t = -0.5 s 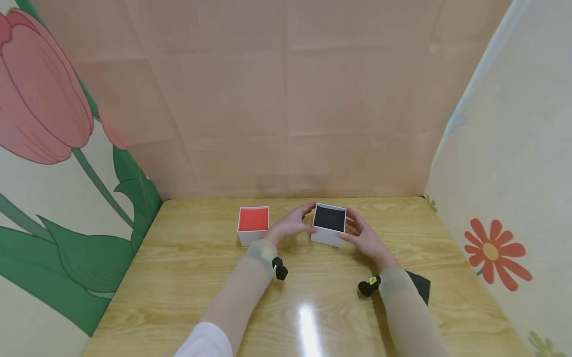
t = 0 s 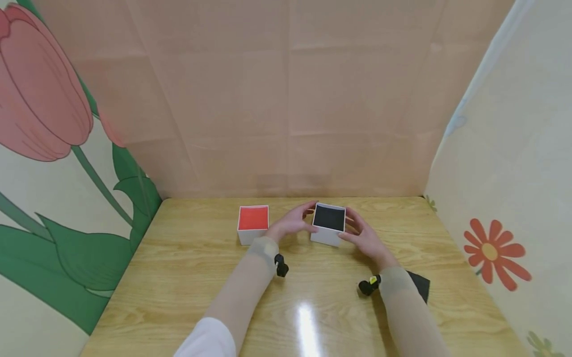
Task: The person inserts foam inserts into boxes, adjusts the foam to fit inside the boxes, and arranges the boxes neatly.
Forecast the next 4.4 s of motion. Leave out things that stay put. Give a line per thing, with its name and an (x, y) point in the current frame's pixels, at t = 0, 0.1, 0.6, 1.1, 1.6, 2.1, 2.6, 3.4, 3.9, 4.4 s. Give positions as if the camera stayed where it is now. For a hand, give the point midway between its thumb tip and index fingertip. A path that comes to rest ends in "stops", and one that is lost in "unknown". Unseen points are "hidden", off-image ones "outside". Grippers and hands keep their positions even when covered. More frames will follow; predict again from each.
black square foam insert: (417, 288) (417, 288) (417, 288) (417, 288) (405, 287) (405, 282) (405, 280) (394, 266) (369, 234) (340, 218)
right hand: (352, 220) (353, 220) (353, 220) (378, 239) (411, 277) (410, 281) (414, 282) (402, 266) (377, 231) (349, 217)

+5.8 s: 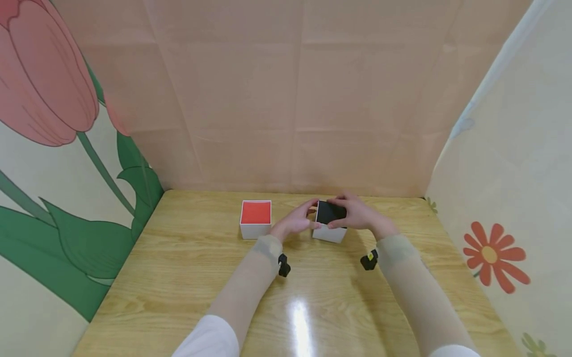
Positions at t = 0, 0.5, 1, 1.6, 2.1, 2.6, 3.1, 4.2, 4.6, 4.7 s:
right hand: (339, 213) (340, 213) (345, 210) (351, 215) (351, 215) (350, 217) (333, 211) (348, 215) stops

